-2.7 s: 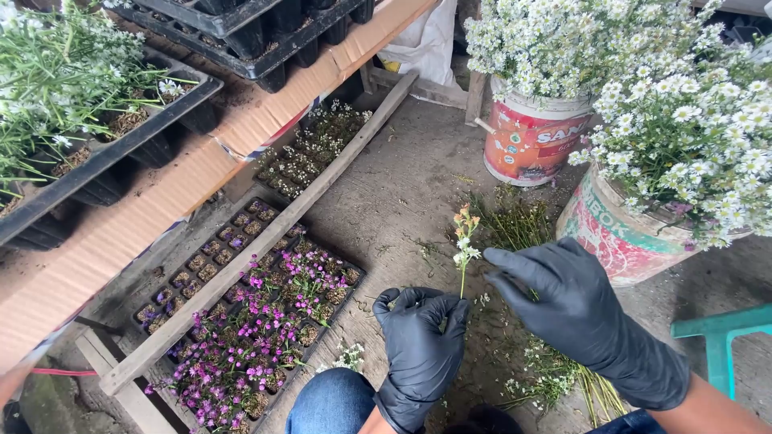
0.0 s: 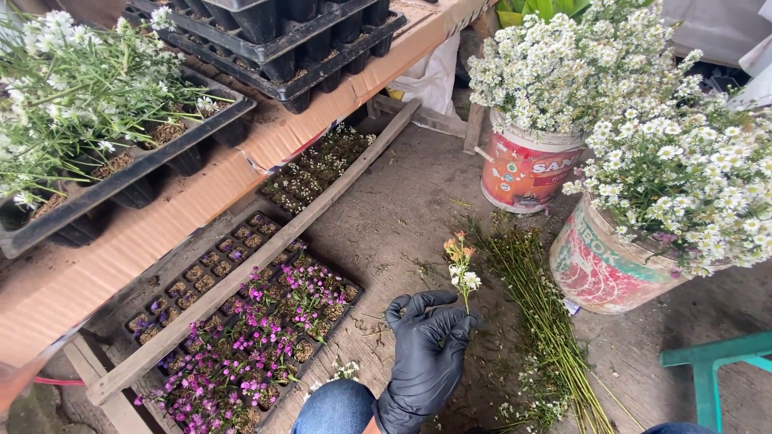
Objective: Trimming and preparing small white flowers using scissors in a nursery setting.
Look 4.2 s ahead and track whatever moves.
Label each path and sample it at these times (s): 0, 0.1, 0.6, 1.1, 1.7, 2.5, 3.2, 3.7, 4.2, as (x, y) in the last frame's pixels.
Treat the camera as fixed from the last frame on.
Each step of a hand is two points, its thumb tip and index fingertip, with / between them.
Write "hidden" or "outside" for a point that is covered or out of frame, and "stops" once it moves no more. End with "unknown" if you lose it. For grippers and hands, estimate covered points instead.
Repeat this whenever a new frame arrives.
scissors with turquoise handles: hidden hidden hidden (724, 351) (545, 320) (536, 316) (539, 317) (552, 316) (545, 304)
long-stemmed white flower sprig: (466, 295) (465, 295) (464, 296) (473, 300) (471, 298) (471, 298) (476, 299) (473, 303) (468, 320)
left hand: (467, 322)/(480, 322) (465, 321)/(481, 323) (467, 323)/(480, 330) (475, 329)/(488, 329) (467, 325)/(478, 323) (462, 327)/(474, 326) (458, 327)/(470, 324) (459, 326)/(471, 319) (482, 331)/(491, 352)

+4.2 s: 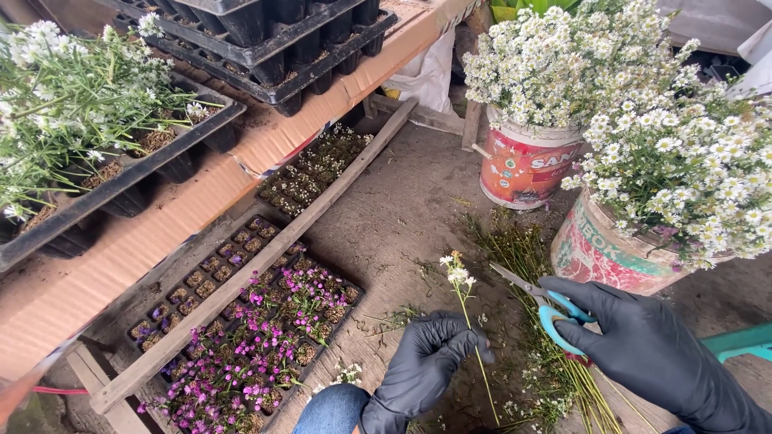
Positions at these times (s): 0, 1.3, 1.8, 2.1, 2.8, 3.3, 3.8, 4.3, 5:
scissors with turquoise handles: (545, 303) (537, 308) (531, 309) (528, 307) (532, 307) (574, 304) (516, 350) (483, 348) (503, 350)
long-stemmed white flower sprig: (467, 321) (451, 322) (452, 322) (454, 322) (460, 322) (454, 322) (452, 319) (428, 301) (444, 313)
left hand: (481, 332)/(490, 353) (446, 331)/(455, 353) (448, 332)/(457, 351) (451, 330)/(460, 349) (456, 339)/(459, 344) (453, 332)/(459, 350) (456, 326)/(464, 319) (435, 311)/(443, 315) (456, 321)/(466, 326)
right hand: (559, 326)/(545, 281) (556, 330)/(544, 286) (561, 329)/(537, 289) (550, 330)/(533, 286) (587, 320)/(533, 289) (592, 328)/(584, 279) (504, 381)/(508, 342) (466, 374)/(486, 335) (482, 370)/(500, 345)

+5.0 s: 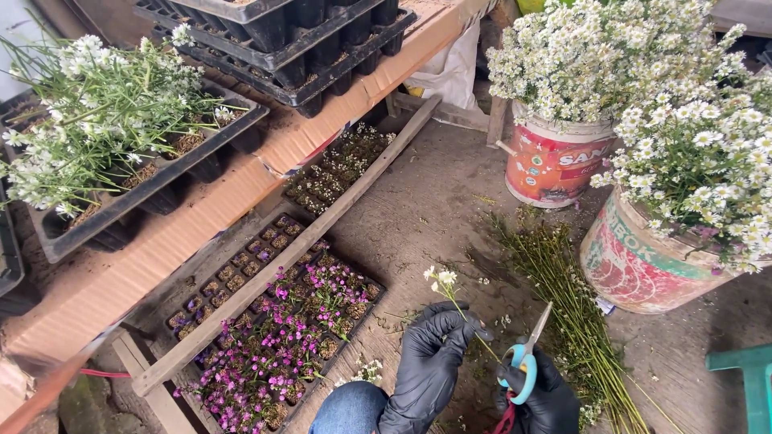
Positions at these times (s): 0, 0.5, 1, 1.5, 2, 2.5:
scissors with turquoise handles: (525, 353) (585, 344) (580, 350) (626, 331) (492, 369) (499, 375)
long-stemmed white flower sprig: (462, 313) (492, 308) (494, 331) (496, 319) (455, 305) (480, 318)
left hand: (472, 322)/(482, 328) (447, 318)/(429, 277) (456, 336)/(460, 288) (469, 340)/(476, 334) (463, 327)/(472, 320) (484, 341)/(496, 339)
right hand: (502, 373)/(522, 349) (561, 358)/(588, 329) (577, 367)/(580, 328) (607, 343)/(640, 297) (495, 392)/(495, 347) (496, 390)/(493, 356)

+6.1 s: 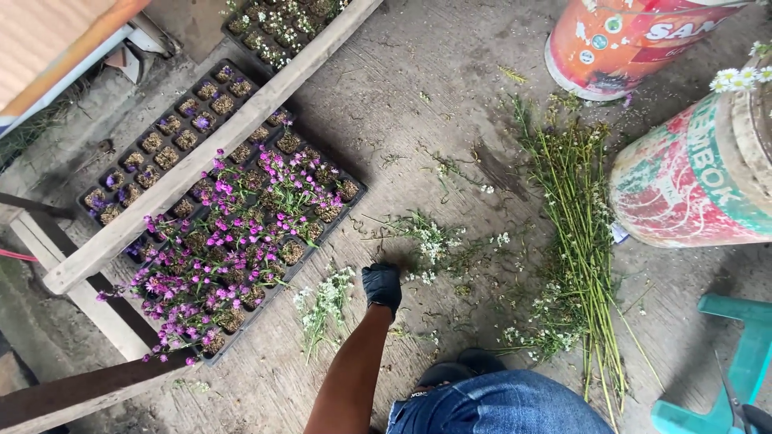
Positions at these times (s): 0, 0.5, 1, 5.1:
scissors with turquoise handles: hidden (720, 401) (716, 395) outside
left hand: (389, 274)/(390, 273) (382, 286)/(385, 275) (412, 253)/(416, 254) (439, 305)/(432, 278)

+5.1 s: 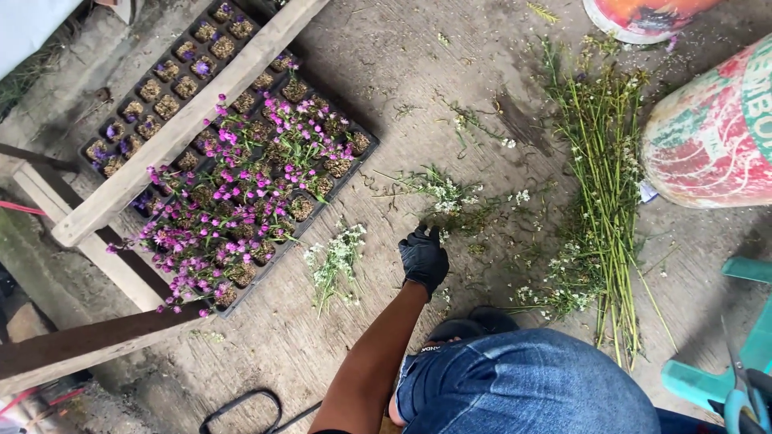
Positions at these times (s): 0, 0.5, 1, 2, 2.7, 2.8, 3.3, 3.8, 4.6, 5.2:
scissors with turquoise handles: (741, 386) (729, 405) (712, 412) (708, 384) outside hidden hidden hidden outside outside
short white flower sprig: hidden hidden hidden (443, 199) hidden hidden outside outside outside outside
left hand: (442, 253)/(436, 227) (424, 232)/(434, 223) (447, 213)/(425, 194) (438, 159)/(438, 157) unknown
right hand: (729, 405)/(748, 371) (727, 418)/(722, 385) outside/(712, 398) (702, 400)/(711, 372) outside unknown

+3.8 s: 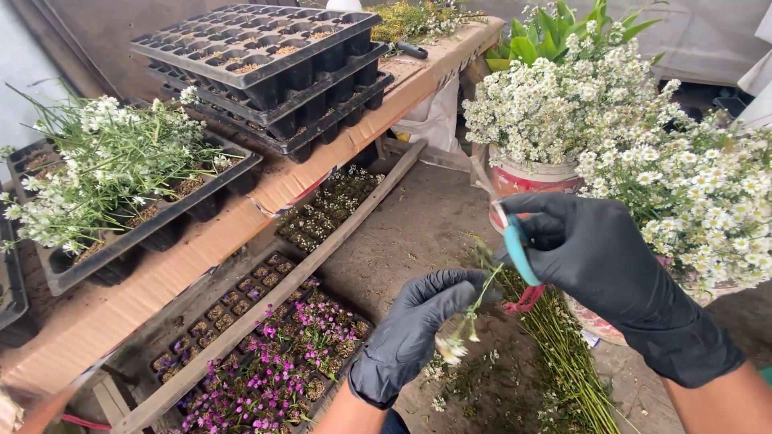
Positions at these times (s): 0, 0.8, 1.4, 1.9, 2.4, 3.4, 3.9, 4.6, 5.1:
scissors with turquoise handles: (509, 229) (557, 258) (528, 299) (518, 322) (494, 341) (487, 337) (494, 335) (530, 325) (528, 322)
short white flower sprig: (472, 311) (485, 279) (447, 304) (453, 312) (452, 309) (447, 309) (448, 311) (465, 305) (470, 302)
left hand: (472, 291)/(483, 278) (468, 294)/(456, 293) (447, 278)/(457, 262) (458, 292)/(463, 253) (452, 286)/(458, 252) (445, 285)/(452, 251) (447, 287)/(452, 251) (425, 282)/(453, 252) (458, 291)/(465, 266)
right hand: (505, 254)/(496, 211) (538, 278)/(544, 250) (517, 328)/(524, 286) (522, 343)/(513, 303) (478, 367)/(481, 329) (468, 363)/(477, 327) (475, 357)/(482, 324) (506, 351)/(530, 305) (505, 338)/(524, 304)

